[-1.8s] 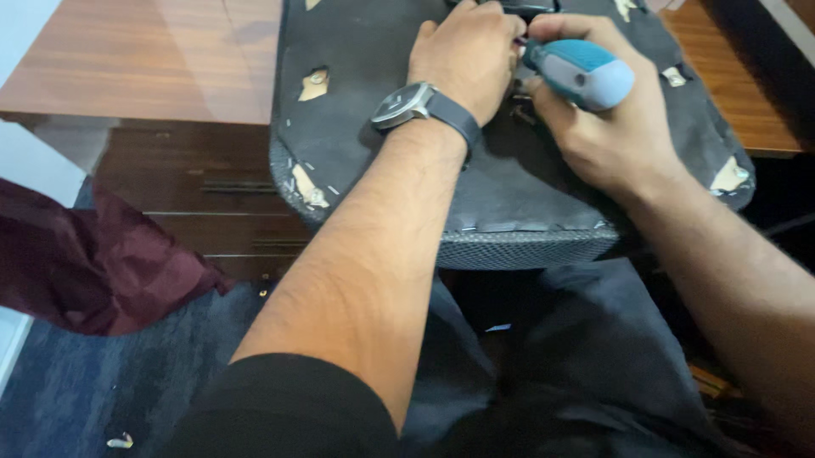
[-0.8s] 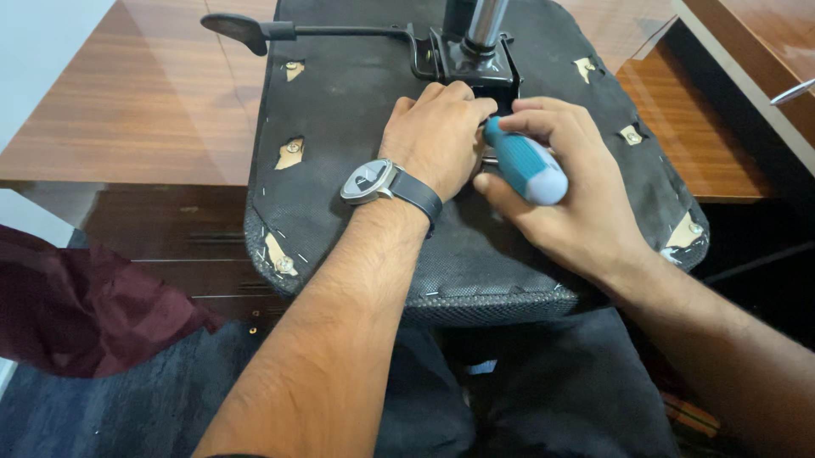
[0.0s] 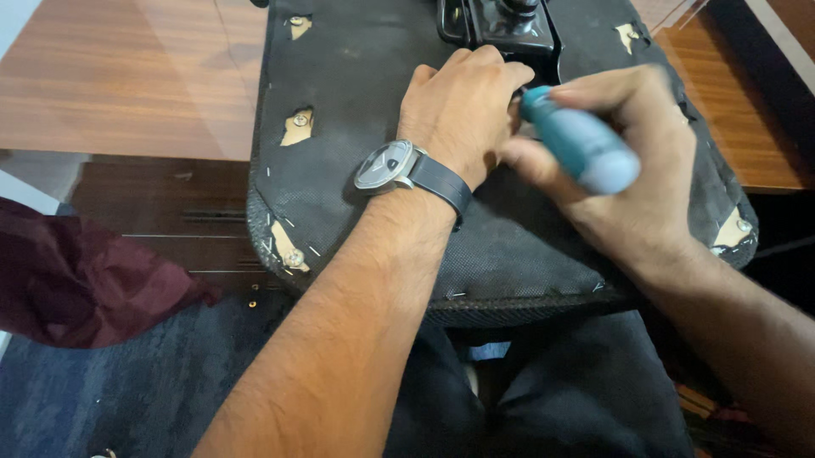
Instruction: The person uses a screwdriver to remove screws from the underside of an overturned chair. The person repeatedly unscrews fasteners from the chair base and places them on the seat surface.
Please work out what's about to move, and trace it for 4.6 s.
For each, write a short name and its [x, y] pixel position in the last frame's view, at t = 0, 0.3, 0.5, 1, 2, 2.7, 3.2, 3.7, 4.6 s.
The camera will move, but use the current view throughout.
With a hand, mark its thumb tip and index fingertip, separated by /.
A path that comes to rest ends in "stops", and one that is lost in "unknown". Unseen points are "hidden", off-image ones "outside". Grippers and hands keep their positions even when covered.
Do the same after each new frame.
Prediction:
teal and grey screwdriver: [569, 134] [570, 131] [575, 125] [581, 120] [577, 103] [578, 121] [579, 120] [584, 126] [581, 108]
left hand: [507, 117]/[525, 85] [508, 103]/[526, 86] [509, 111]/[523, 87] [516, 102]/[541, 82] [509, 98]/[528, 84] [517, 97]/[525, 73] [519, 101]/[510, 73] [518, 100]/[528, 78] [515, 91]/[523, 68]
right hand: [517, 161]/[566, 101] [527, 160]/[571, 93] [529, 151]/[568, 101] [541, 137]/[580, 62] [535, 148]/[590, 80] [521, 146]/[598, 84] [520, 148]/[594, 83] [533, 152]/[599, 82] [538, 139]/[597, 78]

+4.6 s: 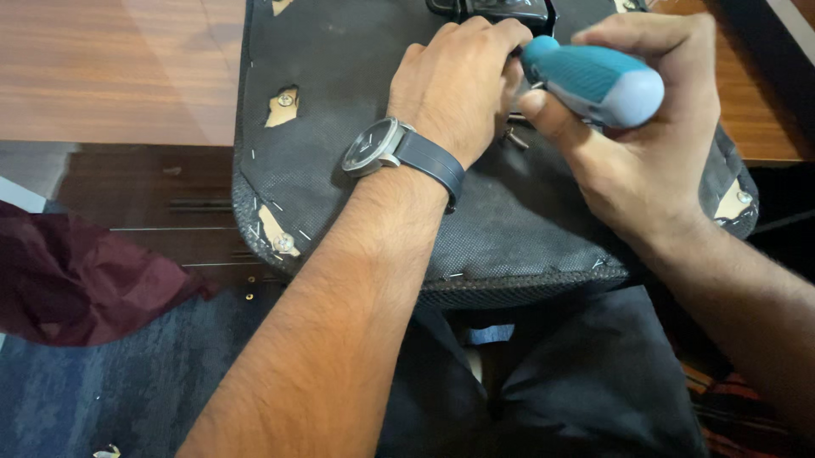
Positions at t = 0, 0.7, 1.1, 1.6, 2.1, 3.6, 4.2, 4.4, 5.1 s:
teal and grey screwdriver: [582, 78] [595, 87] [603, 81] [570, 103] [572, 103] [588, 73] [606, 52] [601, 53] [590, 63]
left hand: [513, 64]/[522, 39] [518, 72]/[535, 44] [518, 65]/[526, 46] [507, 91]/[517, 77] [504, 92]/[525, 63] [517, 64]/[522, 39] [527, 61]/[528, 43] stops
right hand: [536, 113]/[600, 43] [546, 108]/[597, 63] [542, 105]/[591, 52] [512, 130]/[564, 61] [516, 137]/[562, 59] [531, 99]/[546, 50] [541, 90]/[548, 67] [532, 85]/[558, 55] [534, 95]/[563, 57]

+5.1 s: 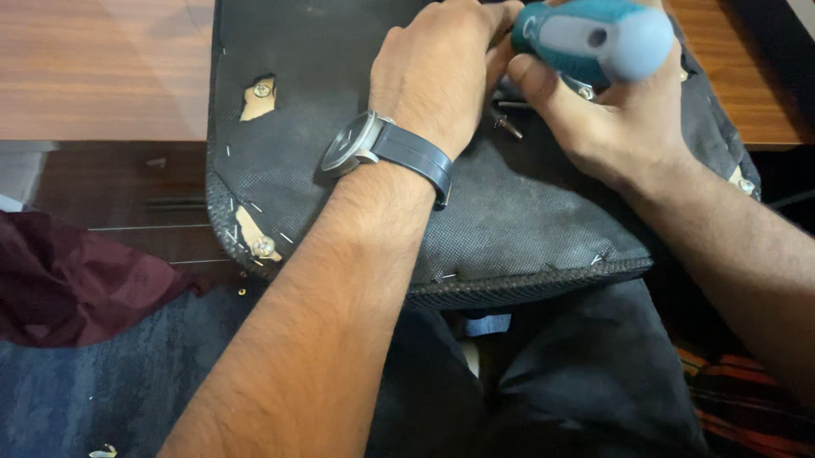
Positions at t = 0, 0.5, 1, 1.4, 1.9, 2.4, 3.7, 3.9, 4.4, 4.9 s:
teal and grey screwdriver: [579, 38] [593, 36] [595, 20] [589, 38] [595, 60] [608, 56] [608, 58] [595, 68] [653, 27] [594, 58]
left hand: [513, 44]/[515, 12] [514, 44]/[513, 13] [519, 37]/[516, 10] [514, 44]/[508, 24] [508, 48]/[517, 28] [514, 49]/[516, 47] [516, 62]/[518, 19] [516, 55]/[516, 27] [519, 54]/[518, 10] [513, 51]/[515, 21]
right hand: [521, 75]/[550, 33] [526, 70]/[546, 20] [535, 62]/[546, 43] [536, 80]/[557, 38] [519, 88]/[553, 39] [531, 80]/[563, 42] [529, 83]/[551, 48] [536, 90]/[550, 54] [556, 39]/[575, 32] [535, 84]/[548, 38]

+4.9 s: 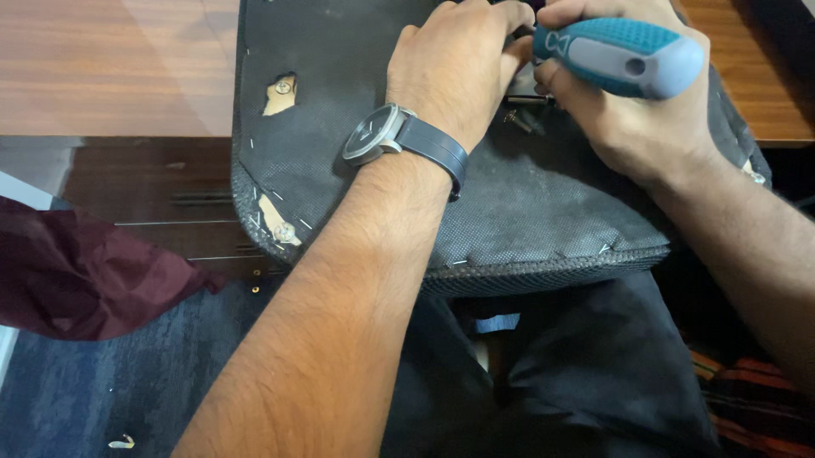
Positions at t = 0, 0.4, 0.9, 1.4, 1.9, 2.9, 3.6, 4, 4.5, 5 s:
teal and grey screwdriver: [604, 53] [591, 70] [594, 59] [607, 67] [577, 80] [590, 71] [613, 50] [622, 49] [600, 64] [606, 69]
right hand: [545, 79]/[559, 34] [529, 96]/[558, 40] [536, 89]/[561, 41] [545, 93]/[566, 50] [526, 104]/[533, 50] [537, 91]/[542, 52] [550, 77]/[554, 69] [548, 62]/[562, 50] [542, 100]/[571, 27] [553, 110]/[608, 47]

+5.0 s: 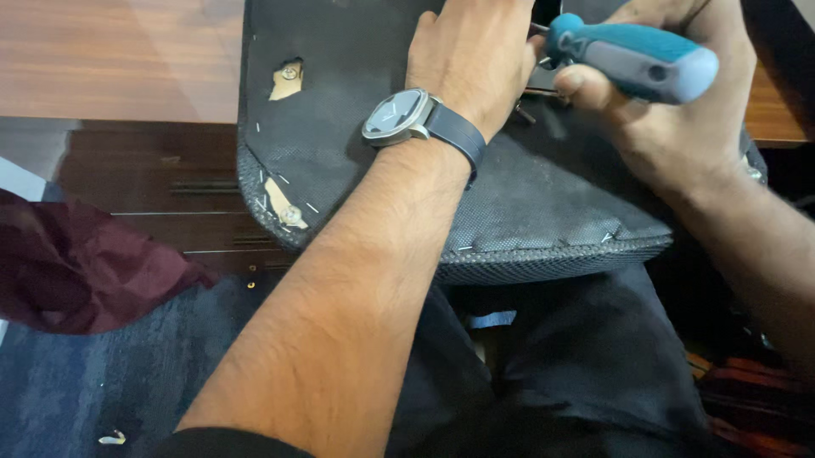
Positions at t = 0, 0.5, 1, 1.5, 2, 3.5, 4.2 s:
teal and grey screwdriver: [618, 56] [621, 56] [615, 60] [611, 69] [596, 59] [620, 59] [614, 65]
left hand: [530, 41]/[525, 15] [543, 39]/[533, 11] [542, 43]/[539, 15] [544, 43]/[538, 13] [540, 42]/[541, 14] [547, 40]/[544, 15] [542, 43]/[538, 10]
right hand: [563, 97]/[619, 33] [567, 94]/[634, 16] [567, 92]/[627, 26] [571, 91]/[601, 41] [564, 94]/[605, 32] [573, 92]/[630, 22] [583, 88]/[612, 30]

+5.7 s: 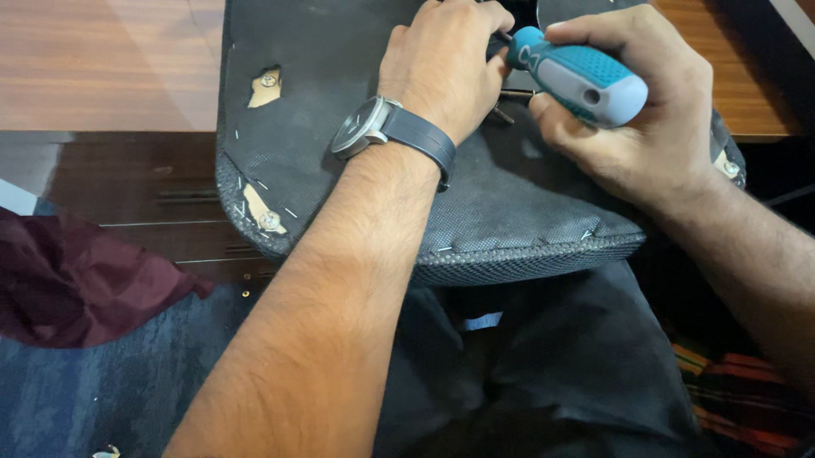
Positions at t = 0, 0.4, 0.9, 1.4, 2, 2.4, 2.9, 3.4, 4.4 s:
teal and grey screwdriver: [568, 74] [580, 78] [589, 69] [570, 71] [570, 80] [565, 89] [570, 89] [572, 79] [581, 82]
left hand: [510, 54]/[507, 29] [514, 54]/[511, 27] [515, 53]/[510, 33] [514, 55]/[508, 33] [508, 61]/[509, 47] [509, 60]/[511, 48] [508, 65]/[513, 33] [508, 60]/[515, 34] [518, 55]/[513, 23]
right hand: [552, 102]/[573, 52] [543, 110]/[588, 40] [561, 96]/[607, 47] [546, 104]/[585, 39] [536, 117]/[588, 45] [532, 123]/[569, 59] [530, 128]/[565, 61] [546, 126]/[592, 52] [548, 128]/[593, 45]

